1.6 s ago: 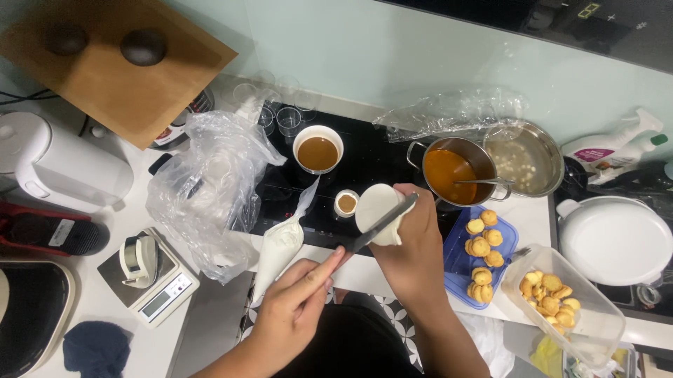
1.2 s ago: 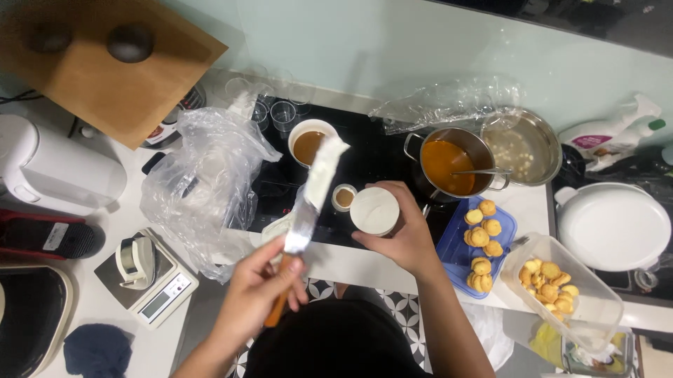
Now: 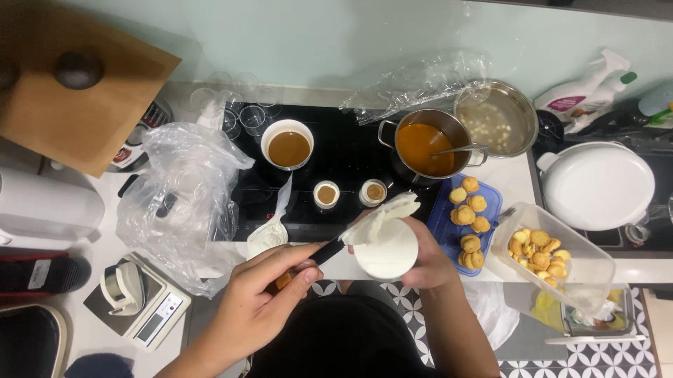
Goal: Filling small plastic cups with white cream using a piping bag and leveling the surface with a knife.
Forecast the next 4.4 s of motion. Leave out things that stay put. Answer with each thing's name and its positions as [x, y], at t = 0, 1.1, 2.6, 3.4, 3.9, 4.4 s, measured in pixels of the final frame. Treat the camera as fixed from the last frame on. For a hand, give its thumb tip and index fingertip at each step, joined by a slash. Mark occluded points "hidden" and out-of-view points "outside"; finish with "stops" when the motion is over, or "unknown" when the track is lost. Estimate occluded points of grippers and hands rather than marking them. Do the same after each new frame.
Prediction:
palette knife with wooden handle: [342, 242] [292, 163] [287, 146] stops
small plastic cup of cream: [385, 249] [370, 239] [351, 236] [333, 250] [339, 264] [338, 270]
clear round plastic lid: hidden hidden [218, 236] [285, 280] [318, 269] [321, 273]
left hand: [312, 275]/[322, 242] [294, 188]/[289, 174] [234, 235]/[215, 213] [291, 325]/[283, 248] [319, 306]/[304, 242] [324, 311]/[308, 245]
right hand: [405, 283]/[365, 217] [364, 268]/[364, 219] [345, 267]/[346, 212] [334, 283]/[329, 219] [332, 298]/[323, 232] [336, 300]/[325, 236]

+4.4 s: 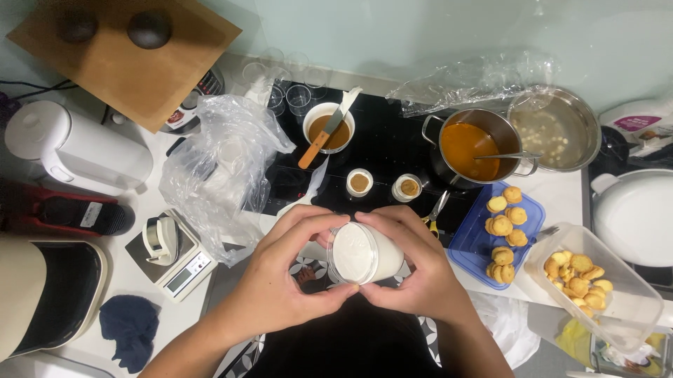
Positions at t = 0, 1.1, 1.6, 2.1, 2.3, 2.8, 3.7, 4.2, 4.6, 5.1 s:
small plastic cup of cream: [370, 253] [368, 255] [345, 243] [341, 244] [350, 231] [326, 218] [283, 228] [260, 241] [276, 247] [298, 242]
clear round plastic lid: [353, 253] [352, 254] [336, 244] [339, 245] [351, 231] [331, 214] [287, 224] [260, 245] [278, 246] [304, 241]
left hand: [351, 291]/[346, 223] [353, 294]/[349, 223] [336, 277]/[338, 212] [336, 276]/[332, 215] [246, 246]/[240, 227] [155, 243]/[161, 251] [157, 270]/[157, 275] [256, 264]/[249, 266] [277, 271]/[251, 292] [142, 247]/[147, 254]
right hand: [362, 284]/[362, 218] [360, 285]/[358, 218] [355, 281]/[341, 211] [345, 243]/[337, 215] [353, 232]/[343, 210] [335, 210]/[324, 193] [287, 216]/[274, 204] [262, 249]/[252, 213] [276, 244]/[264, 218] [301, 235]/[288, 215]

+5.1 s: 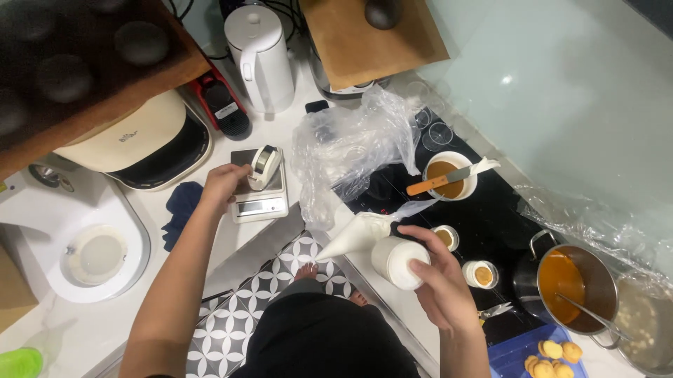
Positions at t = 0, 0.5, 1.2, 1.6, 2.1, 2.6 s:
small plastic cup of cream: [402, 262] [403, 266] [400, 260] [394, 257] [413, 281] [435, 295]
clear round plastic lid: [408, 266] [410, 271] [399, 263] [392, 259] [412, 282] [435, 295]
left hand: [249, 166]/[247, 173] [258, 173]/[255, 176] [266, 185]/[263, 189] [369, 268]/[361, 268] [380, 286]/[367, 281] [387, 248]/[370, 219]
right hand: [413, 261]/[404, 234] [408, 266]/[398, 237] [397, 264]/[394, 228] [391, 259]/[389, 228] [408, 279]/[409, 250] [438, 293]/[439, 288]

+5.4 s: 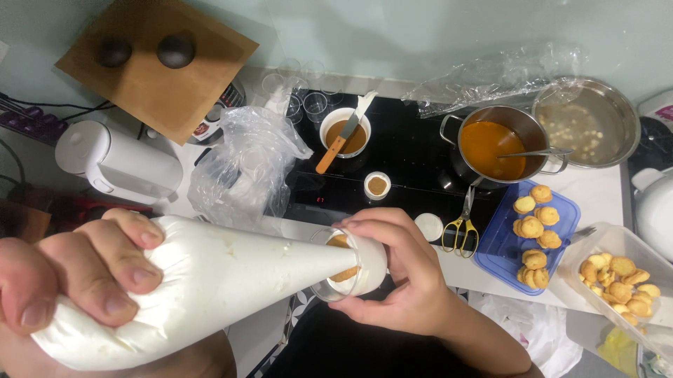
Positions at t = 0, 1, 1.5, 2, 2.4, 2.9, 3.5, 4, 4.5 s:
small plastic cup of cream: [350, 262] [348, 272] [346, 274] [346, 269] [347, 263] [347, 275] [349, 279] [354, 280] [355, 272]
piping bag of white cream: hidden [201, 297] [195, 288] [195, 286] [189, 276] [185, 283] [178, 292] [185, 295] [164, 303]
right hand: [333, 303]/[351, 226] [372, 299]/[346, 231] [382, 260]/[340, 227] [379, 270]/[323, 232] [376, 282]/[325, 220] [391, 292]/[323, 230] [415, 258]/[318, 244] [390, 225]/[324, 274] [383, 288]/[334, 234]

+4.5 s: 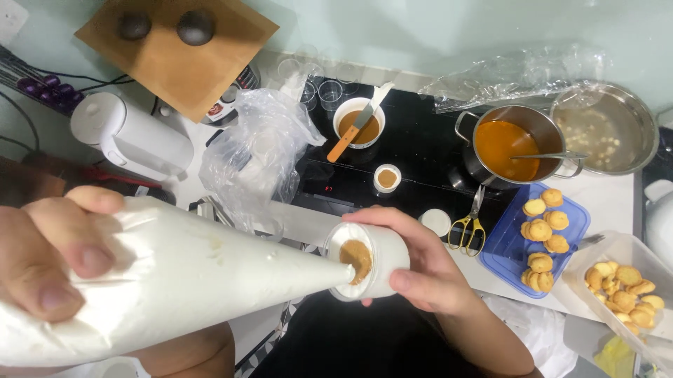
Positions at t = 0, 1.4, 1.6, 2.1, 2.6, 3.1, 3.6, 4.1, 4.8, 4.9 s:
small plastic cup of cream: [367, 260] [364, 251] [364, 253] [362, 254] [367, 251] [368, 256] [385, 254] [392, 267] [391, 262] [400, 247]
piping bag of white cream: [179, 275] [199, 261] [200, 264] [200, 261] [203, 250] [214, 246] [227, 244] [232, 238] [238, 243] [206, 227]
left hand: [21, 310]/[48, 297] outside/[47, 285] outside/[53, 278] outside/[53, 270] outside/[63, 241] [3, 187]/[74, 231] outside/[69, 215] outside/[95, 211] outside/[110, 224] [2, 143]/[115, 209]
right hand: [400, 276]/[349, 221] [395, 287]/[346, 210] [392, 277]/[344, 212] [403, 254]/[349, 216] [399, 246]/[351, 216] [399, 230]/[343, 218] [399, 210]/[350, 259] [407, 211]/[352, 249] [416, 216]/[361, 241] [433, 216]/[371, 225]

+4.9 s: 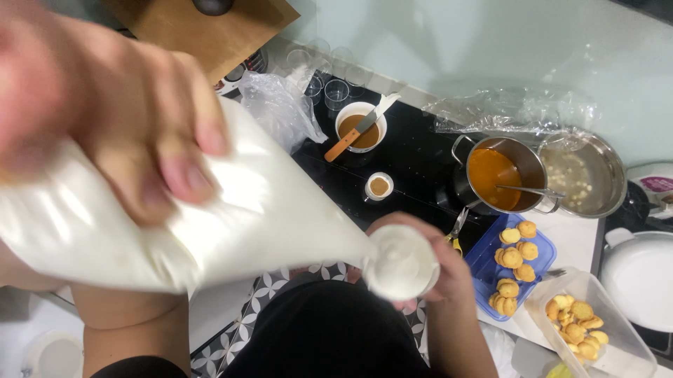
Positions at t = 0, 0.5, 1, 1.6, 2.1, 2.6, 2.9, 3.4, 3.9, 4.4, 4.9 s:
palette knife with wooden handle: [362, 127] [362, 127] [362, 127] [362, 127] [362, 127] [362, 127] [369, 121] [421, 151] [440, 202] [443, 183] [403, 183]
small plastic cup of cream: [401, 262] [436, 214] [443, 232] [357, 204] [359, 187] [448, 204] [483, 218] [479, 184] [481, 173] [487, 175] [497, 164]
piping bag of white cream: [216, 215] [301, 224] [318, 210] stops
left hand: [57, 99]/[142, 187] [335, 206]/[321, 182] [365, 204]/[369, 186] [264, 254]/[298, 209] [138, 285]/[134, 284] [349, 144]/[349, 139] [368, 132]/[363, 122] [397, 174]/[415, 143] [383, 218]/[432, 186] [388, 208]/[432, 171] [376, 222]/[391, 192]
right hand: [439, 237]/[372, 235] [429, 242]/[433, 187] [392, 245]/[457, 202] [342, 210]/[367, 185] [338, 210]/[368, 166] [419, 220]/[457, 179] [452, 228]/[497, 184] [444, 202]/[482, 162] [444, 191]/[493, 149] [450, 193]/[495, 147] [487, 184]/[477, 146]

